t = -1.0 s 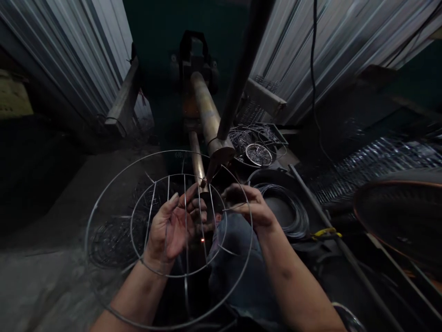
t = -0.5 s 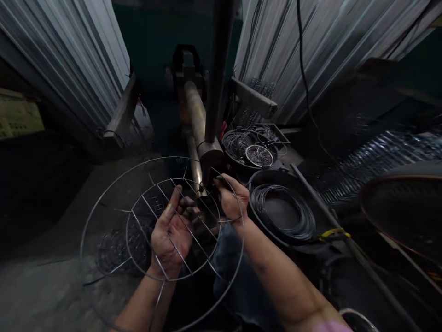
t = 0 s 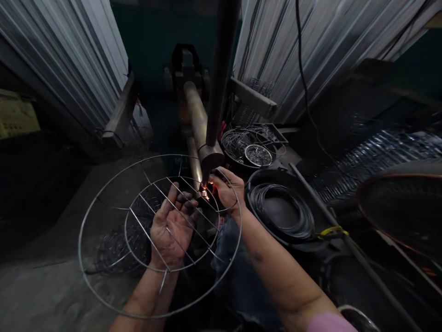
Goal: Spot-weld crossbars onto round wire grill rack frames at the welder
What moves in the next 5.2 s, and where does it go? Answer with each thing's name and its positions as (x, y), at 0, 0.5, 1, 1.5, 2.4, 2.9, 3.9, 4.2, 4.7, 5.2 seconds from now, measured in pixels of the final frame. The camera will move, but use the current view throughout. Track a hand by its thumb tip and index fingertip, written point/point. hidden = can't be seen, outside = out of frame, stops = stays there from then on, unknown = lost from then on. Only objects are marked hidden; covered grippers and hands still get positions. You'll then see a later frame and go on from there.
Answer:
round wire grill rack with outer ring: (166, 229) (167, 236) (163, 226) (165, 229) (196, 246) (186, 259) (176, 240) (177, 236) (170, 228) (171, 228)
left hand: (168, 198)/(179, 184) (176, 227)/(176, 190) (166, 213)/(166, 186) (175, 218)/(166, 189) (164, 212)/(194, 205) (167, 231)/(199, 214) (166, 241)/(186, 204) (166, 234)/(181, 202) (160, 224)/(174, 195) (162, 225)/(176, 196)
right hand: (213, 177)/(213, 179) (220, 193)/(221, 192) (213, 180)/(210, 181) unknown

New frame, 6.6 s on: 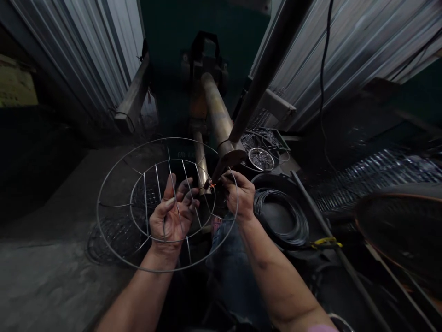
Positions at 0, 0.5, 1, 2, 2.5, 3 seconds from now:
left hand: (175, 199)/(176, 176) (182, 201)/(185, 179) (185, 195)/(176, 175) (170, 215)/(170, 195) unknown
right hand: (220, 177)/(221, 176) (227, 209)/(230, 206) (220, 180)/(222, 177) (222, 180)/(222, 177) (231, 257)/(226, 244) (275, 277)/(273, 261)

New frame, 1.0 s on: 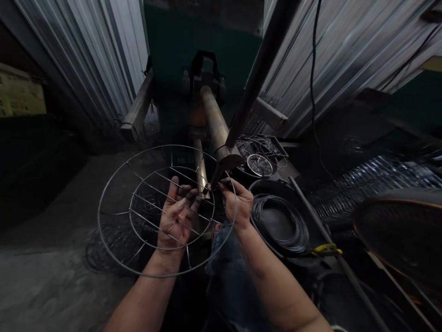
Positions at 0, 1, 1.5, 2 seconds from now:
left hand: (185, 199)/(177, 180) (171, 219)/(171, 199) unknown
right hand: (218, 185)/(221, 183) (220, 185)/(221, 183) (230, 262)/(225, 250) (274, 283)/(272, 268)

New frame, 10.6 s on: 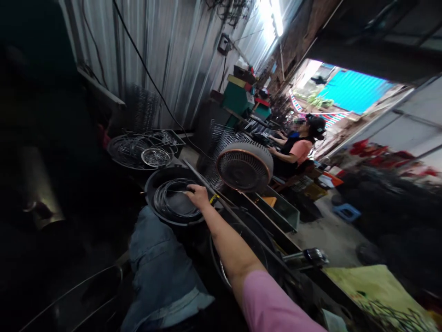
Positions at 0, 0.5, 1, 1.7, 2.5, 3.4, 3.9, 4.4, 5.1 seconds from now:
round wire grid with crossbars: (86, 304) (86, 304) (95, 294) (108, 278) outside (19, 279) (30, 257) (21, 246) (14, 243)
thin wire ring: (173, 198) (175, 199) (184, 195) (125, 265) (82, 302) (21, 254) (29, 241) (15, 233) (11, 229)
right hand: (182, 192)/(182, 188) (189, 193)/(194, 195) (204, 183)/(204, 193) (150, 216)/(150, 198) (94, 244)/(75, 240) (55, 235)/(60, 236) (55, 231)/(57, 234) (59, 216)/(67, 218) (54, 212)/(61, 214)

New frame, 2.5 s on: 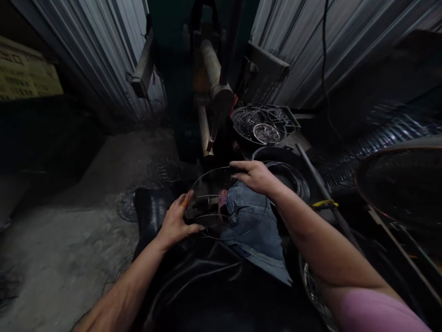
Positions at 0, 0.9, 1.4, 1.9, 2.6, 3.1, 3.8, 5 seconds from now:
round wire grid with crossbars: (211, 210) (209, 171) (211, 163) (209, 156) (206, 153) (208, 153) (209, 155) (210, 159)
thin wire ring: (222, 201) (211, 159) (212, 155) (208, 148) (206, 145) (207, 144) (210, 149) (211, 155)
left hand: (200, 221)/(193, 192) (193, 176)/(197, 161) (197, 170)/(202, 157) (194, 162)/(198, 149) (192, 159)/(194, 144) (194, 157)/(195, 142) (209, 173)/(206, 158) (214, 168)/(198, 152)
right hand: (235, 174)/(227, 165) (226, 157)/(225, 159) (224, 155)/(223, 157) (226, 147)/(228, 150) (223, 144)/(225, 146) (223, 141)/(225, 144) (236, 152)/(237, 151) (225, 152)/(224, 154)

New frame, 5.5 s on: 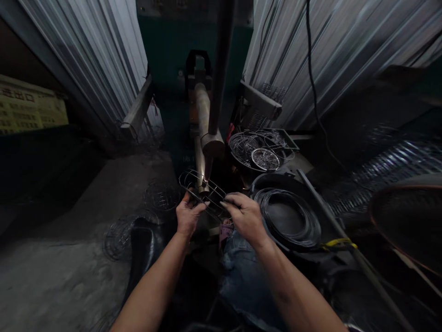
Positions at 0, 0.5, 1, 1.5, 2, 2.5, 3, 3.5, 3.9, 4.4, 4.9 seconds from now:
left hand: (208, 202)/(195, 189) (205, 197)/(198, 189) (201, 197)/(198, 195) (199, 196)/(195, 193) (199, 192)/(199, 192) (199, 195)/(200, 197) (191, 191)/(198, 197) (193, 192)/(201, 200) (214, 214)/(204, 193) (208, 204)/(196, 185) (208, 203)/(195, 184)
right hand: (224, 202)/(221, 205) (218, 193)/(215, 195) (227, 207)/(224, 210) (222, 198)/(217, 201) (216, 190)/(213, 195) (229, 211)/(227, 210) (218, 196)/(212, 199) (218, 191)/(214, 193) (233, 214)/(229, 214) (217, 194)/(213, 196) (223, 200)/(223, 199)

